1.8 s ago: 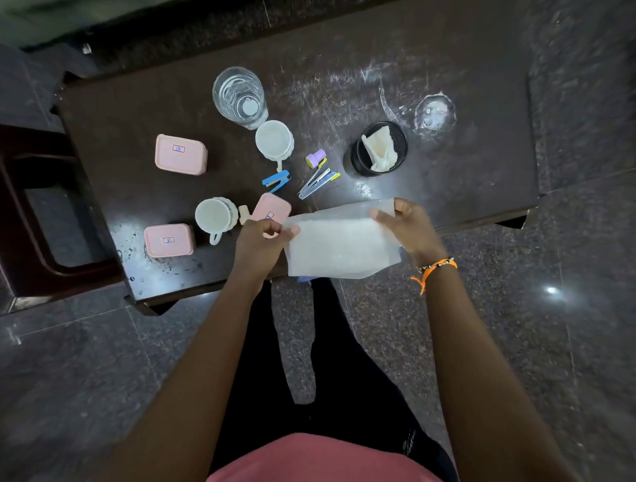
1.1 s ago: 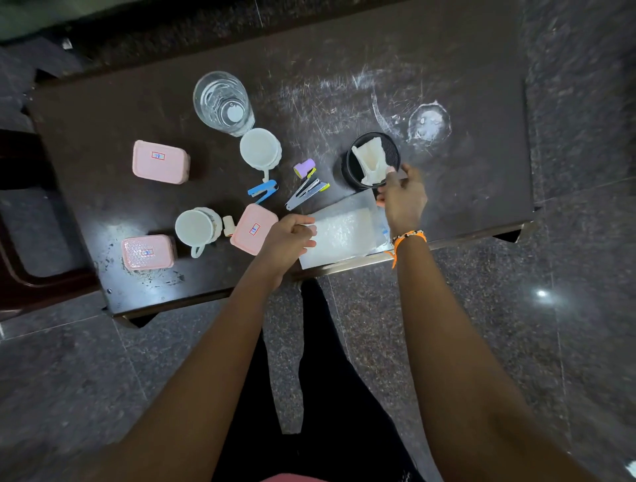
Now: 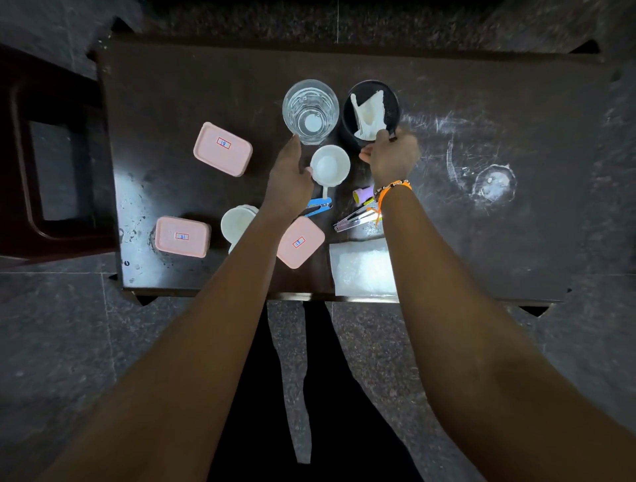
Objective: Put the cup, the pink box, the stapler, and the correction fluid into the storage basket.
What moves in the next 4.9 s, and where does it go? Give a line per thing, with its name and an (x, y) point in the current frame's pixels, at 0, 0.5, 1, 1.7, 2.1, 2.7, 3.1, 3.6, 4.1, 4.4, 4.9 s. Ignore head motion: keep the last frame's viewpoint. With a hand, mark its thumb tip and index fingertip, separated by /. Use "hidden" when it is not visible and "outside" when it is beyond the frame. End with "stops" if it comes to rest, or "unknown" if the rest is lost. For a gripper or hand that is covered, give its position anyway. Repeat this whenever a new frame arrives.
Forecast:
white cup: (238, 224) (238, 224) (238, 224) (245, 221) (154, 221) outside outside outside outside stops
white cup: (330, 165) (330, 165) (330, 165) (323, 168) (211, 179) outside outside outside outside stops
left hand: (306, 167)/(294, 135) (300, 170)/(295, 148) (224, 266)/(231, 258) (236, 247)/(232, 249) (153, 262)/(156, 261) outside outside outside outside (106, 273)/(105, 282) (188, 253)/(193, 249)
right hand: (385, 141)/(377, 146) (387, 136)/(390, 132) (284, 225)/(277, 218) (321, 203)/(310, 199) (220, 220)/(206, 223) outside outside outside outside (134, 200)/(134, 195) (236, 174)/(237, 164)

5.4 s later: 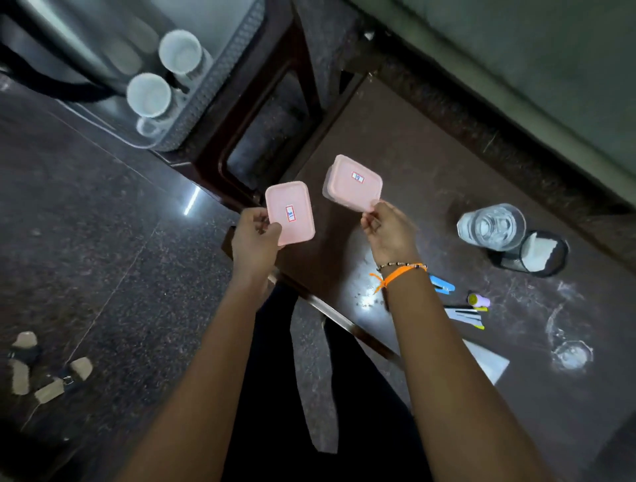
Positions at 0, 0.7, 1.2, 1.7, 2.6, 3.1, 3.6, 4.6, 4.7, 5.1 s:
pink lidded box: (290, 213) outside (206, 20) hidden hidden hidden hidden hidden hidden hidden
pink lidded box: (353, 183) (233, 8) outside (218, 3) hidden hidden hidden (221, 1) stops
pink lidded box: (409, 299) (409, 299) (409, 299) (409, 299) (409, 299) (417, 307) (414, 297) outside outside outside
yellow and silver stapler: (466, 316) (466, 316) (466, 316) (466, 316) (466, 316) (463, 310) (459, 313) (216, 49) (221, 43) (229, 25)
left hand: (273, 226)/(271, 214) (170, 4)/outside outside/(201, 4) outside/(206, 0) (380, 289)/(385, 290) (406, 289)/(405, 281) (398, 277)/(399, 276) outside outside outside
right hand: (371, 204)/(375, 201) (257, 11)/outside outside outside (428, 312)/(422, 300) (461, 301)/(458, 311) (453, 307)/(471, 321) (207, 55)/(208, 46) (211, 50)/(212, 39) (220, 30)/(220, 14)

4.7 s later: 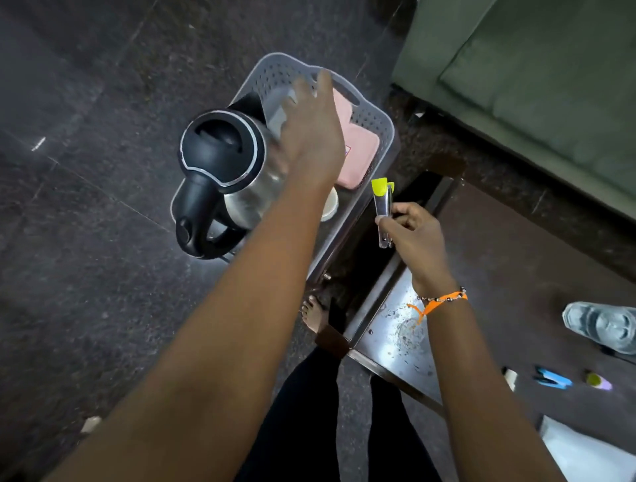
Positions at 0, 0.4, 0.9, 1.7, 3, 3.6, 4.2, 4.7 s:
pink lidded box: (342, 111) (332, 132) (315, 133) (317, 139) stops
yellow and silver stapler: (383, 209) (388, 191) (352, 113) (336, 113) stops
blue stapler: (554, 379) (554, 379) hidden hidden (538, 374) (471, 300) (360, 117) (328, 97)
white correction fluid bottle: (511, 378) (511, 378) hidden hidden (492, 360) (409, 280) (303, 107) (293, 127)
left hand: (307, 118)/(317, 75) (309, 125)/(308, 99) (342, 157)/(333, 131) (340, 159)/(334, 125) (514, 390)/(512, 382) (450, 300)/(452, 289) (315, 126)/(313, 112) (319, 145)/(313, 137)
right hand: (376, 216)/(380, 210) (382, 197)/(386, 188) (371, 110)/(371, 128) (377, 121)/(377, 123) (554, 388)/(545, 365) (483, 320)/(485, 303) (365, 127)/(365, 115) (334, 103)/(329, 90)

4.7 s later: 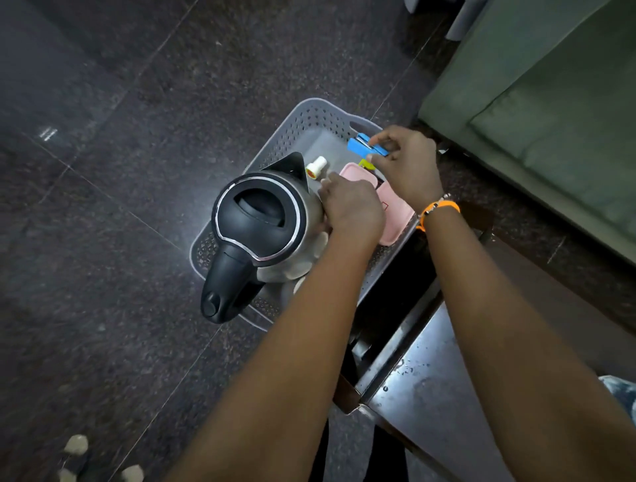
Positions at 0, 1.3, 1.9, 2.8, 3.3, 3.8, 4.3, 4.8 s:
blue stapler: (365, 147) hidden hidden (330, 152) stops
purple correction fluid bottle: (629, 466) (629, 466) (600, 462) (412, 239) (321, 180) (313, 188) stops
left hand: (353, 199)/(346, 188) (580, 466)/(583, 455) outside/(585, 476) (366, 266)/(370, 236) (346, 260)/(355, 232) (366, 282)/(376, 263) (536, 447)/(555, 447) outside
right hand: (374, 157)/(369, 143) (616, 472)/(600, 455) (610, 480)/(596, 454) (418, 248)/(411, 239) (323, 181)/(319, 177) (409, 239)/(400, 228) (564, 462)/(553, 446) outside

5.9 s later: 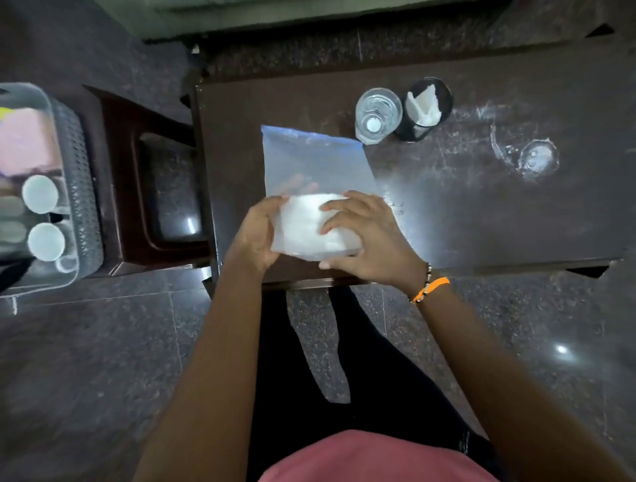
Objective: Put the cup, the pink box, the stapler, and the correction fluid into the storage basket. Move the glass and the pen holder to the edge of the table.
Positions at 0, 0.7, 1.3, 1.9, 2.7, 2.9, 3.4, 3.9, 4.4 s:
clear plastic bag of tissues: (316, 204) (295, 219) (215, 220) (19, 121) outside outside outside outside hidden
left hand: (287, 195)/(306, 181) (246, 233)/(231, 202) (175, 247)/(157, 235) (2, 229)/outside (23, 212)/(27, 199) (26, 216)/(32, 201) (36, 208)/(31, 196) (205, 201)/(212, 191) (371, 157)/(366, 145)
right hand: (325, 260)/(327, 235) (325, 218)/(319, 183) (222, 186)/(219, 184) (53, 125)/(40, 117) outside outside (26, 152)/(16, 156) (257, 194)/(247, 193) (444, 150)/(431, 144)

